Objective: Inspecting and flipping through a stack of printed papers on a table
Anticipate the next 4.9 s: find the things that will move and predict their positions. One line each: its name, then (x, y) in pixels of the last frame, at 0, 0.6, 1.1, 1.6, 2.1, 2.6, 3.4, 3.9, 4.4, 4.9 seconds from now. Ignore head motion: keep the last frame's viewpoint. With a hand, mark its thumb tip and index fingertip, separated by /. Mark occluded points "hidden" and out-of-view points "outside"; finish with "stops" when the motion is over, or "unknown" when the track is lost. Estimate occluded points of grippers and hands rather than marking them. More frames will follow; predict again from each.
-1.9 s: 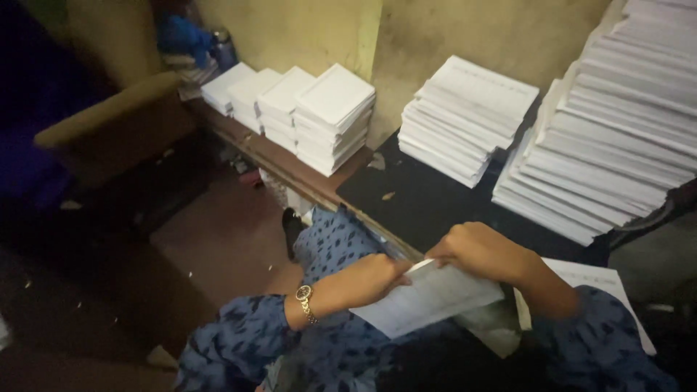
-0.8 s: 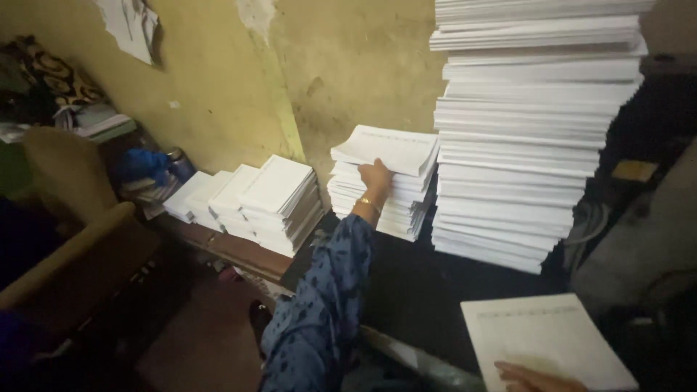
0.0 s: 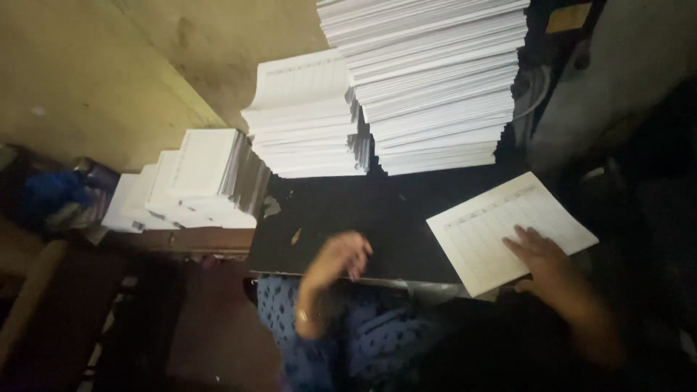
booklet of folded printed forms: hidden (396, 253) (365, 262) (334, 260) (317, 267) (339, 269) (350, 275) (321, 279) (323, 279) (336, 271)
folded printed form: hidden hidden hidden hidden hidden (461, 234) (361, 271) hidden hidden hidden
left hand: (361, 244)/(368, 254) (373, 279)/(366, 264) (344, 294)/(338, 276) (293, 341)/(327, 281) (314, 302)/(317, 295) (327, 303)/(320, 286) (341, 312)/(328, 295) (306, 330)/(328, 294) (321, 312)/(314, 302) (323, 315)/(326, 303)
right hand: (516, 291)/(506, 239) (383, 294)/(377, 288) (401, 268)/(390, 271) (377, 253)/(365, 249) (513, 270)/(509, 213) (501, 271)/(504, 269) (407, 284)/(411, 290) (365, 275)/(360, 265) (467, 261)/(463, 230) (547, 227)/(582, 203)

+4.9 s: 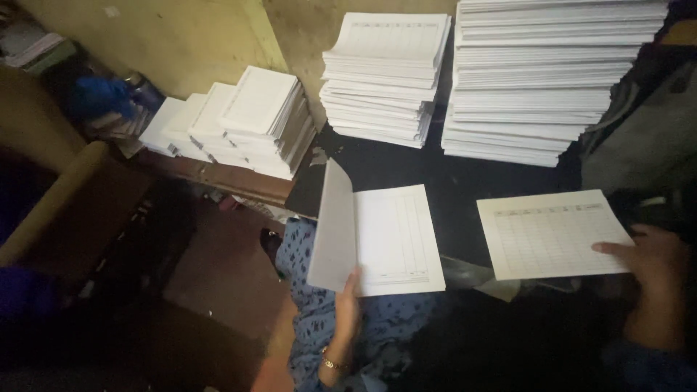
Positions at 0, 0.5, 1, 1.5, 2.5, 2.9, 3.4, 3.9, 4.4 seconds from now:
booklet of folded printed forms: (374, 237) (364, 243) (367, 240) (372, 240) (356, 245) (363, 252) (367, 242) (366, 239) (379, 233)
folded printed form: (555, 234) (525, 226) (538, 236) (538, 236) (538, 236) (538, 236) (530, 234) (457, 213) (392, 235)
folded printed form: hidden hidden (467, 226) (397, 240) hidden hidden hidden hidden hidden
left hand: (354, 274)/(356, 265) (350, 272)/(356, 270) (364, 275)/(363, 271) (363, 279)/(353, 270) (327, 315)/(350, 263) (353, 282)/(336, 274) (359, 273)/(355, 264) (366, 268)/(353, 256) (373, 273)/(369, 263)
right hand: (594, 246)/(635, 232) (548, 301)/(553, 243) (450, 256)/(450, 250) (443, 267)/(440, 274) (411, 254)/(406, 239) (518, 233)/(527, 217) (571, 238)/(583, 232) (489, 242)/(492, 232) (455, 249)/(442, 245)

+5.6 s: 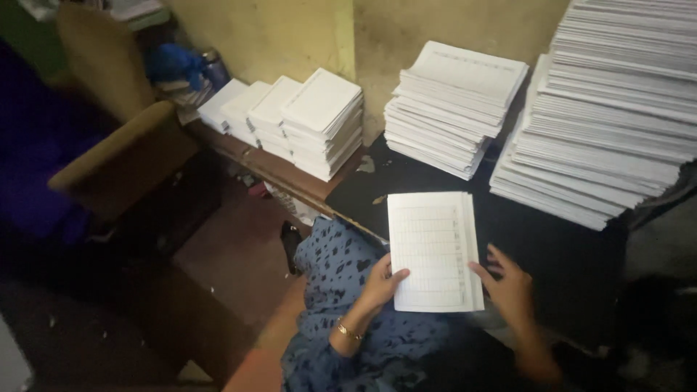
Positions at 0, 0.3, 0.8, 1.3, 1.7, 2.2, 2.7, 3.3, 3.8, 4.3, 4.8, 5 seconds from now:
booklet of folded printed forms: (433, 252) (456, 222) (456, 220) (454, 221) (469, 218) (459, 225) (452, 223) (436, 247) stops
left hand: (409, 270)/(407, 251) (419, 242)/(414, 219) (415, 224)/(414, 215) (426, 233)/(412, 208) (419, 235)/(410, 217) (429, 231)/(417, 212) (427, 229)/(417, 229) (413, 246)/(394, 235) (405, 264)/(401, 256) (418, 301)/(414, 261) (416, 298)/(418, 266) (405, 292)/(418, 268)
right hand: (472, 267)/(488, 246) (486, 240)/(500, 226) (485, 240)/(490, 230) (492, 240)/(533, 210) (398, 214)/(415, 168) (522, 225)/(556, 197) (482, 244)/(483, 235) (466, 263)/(463, 254) (470, 272)/(472, 259) (470, 272)/(464, 263) (467, 268)/(462, 259) (464, 267)/(458, 257)

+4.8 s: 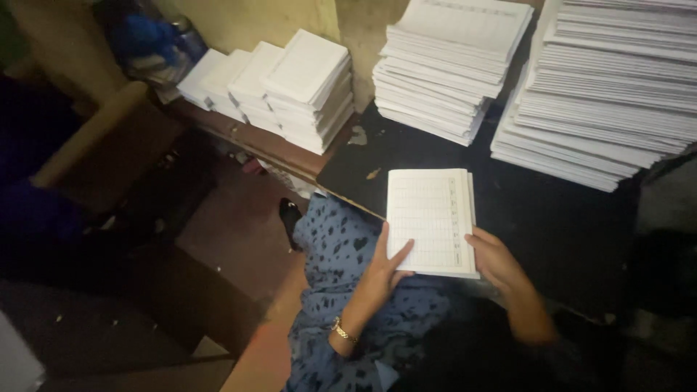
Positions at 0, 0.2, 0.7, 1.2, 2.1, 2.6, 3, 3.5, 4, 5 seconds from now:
booklet of folded printed forms: (431, 222) (430, 218) (429, 212) (428, 203) (423, 198) (424, 200) (425, 199) (417, 202) (428, 201) (426, 216)
left hand: (412, 271)/(413, 240) (401, 266)/(411, 242) (404, 261)/(418, 245) (414, 257)/(421, 245) (412, 245)/(421, 238) (430, 256)/(430, 230) (415, 228)/(413, 227) (368, 229)/(365, 235) (356, 230)/(362, 224) (426, 273)/(432, 236)
right hand: (465, 235)/(460, 226) (461, 235)/(456, 225) (454, 228)/(447, 217) (452, 219)/(444, 205) (441, 215)/(442, 197) (444, 219)/(444, 199) (452, 192)/(444, 194) (441, 216)/(445, 185) (482, 219)/(490, 187) (466, 227)/(469, 202)

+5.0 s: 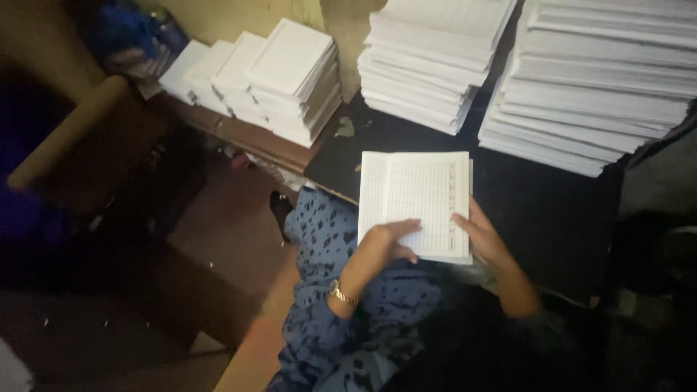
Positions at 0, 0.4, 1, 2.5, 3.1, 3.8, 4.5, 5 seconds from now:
booklet of folded printed forms: (416, 206) (416, 206) (464, 202) (464, 203) (418, 210) stops
left hand: (417, 263)/(422, 225) (381, 228)/(381, 228) (388, 259)/(388, 216) (386, 238)/(390, 219) (414, 258)/(415, 229) (417, 260)/(421, 246) (373, 231)/(367, 232) (389, 246)/(384, 211)
right hand: (456, 215)/(459, 190) (455, 218)/(460, 191) (543, 234)/(557, 188) (545, 232)/(555, 186) (456, 233)/(460, 198) (462, 218)/(460, 197) (447, 228)/(458, 197) (448, 227)/(456, 195)

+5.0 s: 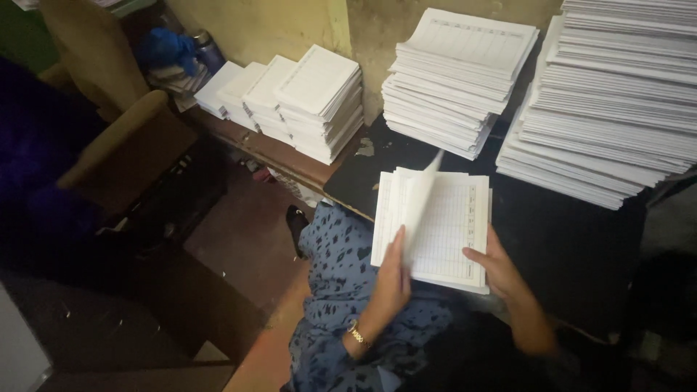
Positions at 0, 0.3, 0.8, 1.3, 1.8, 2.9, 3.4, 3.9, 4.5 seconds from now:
booklet of folded printed forms: (433, 229) (468, 226) (437, 230) (431, 231) (424, 227) (430, 231) (429, 230) (475, 223) (431, 227)
left hand: (404, 265)/(401, 231) (392, 257)/(402, 231) (390, 254)/(395, 233) (430, 284)/(429, 267) (365, 254)/(357, 246) (428, 284)/(432, 269) (416, 267)/(401, 240) (403, 273)/(413, 246) (430, 286)/(440, 258)
right hand: (464, 252)/(474, 220) (532, 254)/(541, 209) (464, 257)/(481, 219) (467, 253)/(475, 222) (475, 251)/(486, 217) (469, 250)/(475, 226) (462, 256)/(468, 224) (545, 255)/(560, 212) (461, 251)/(475, 219)

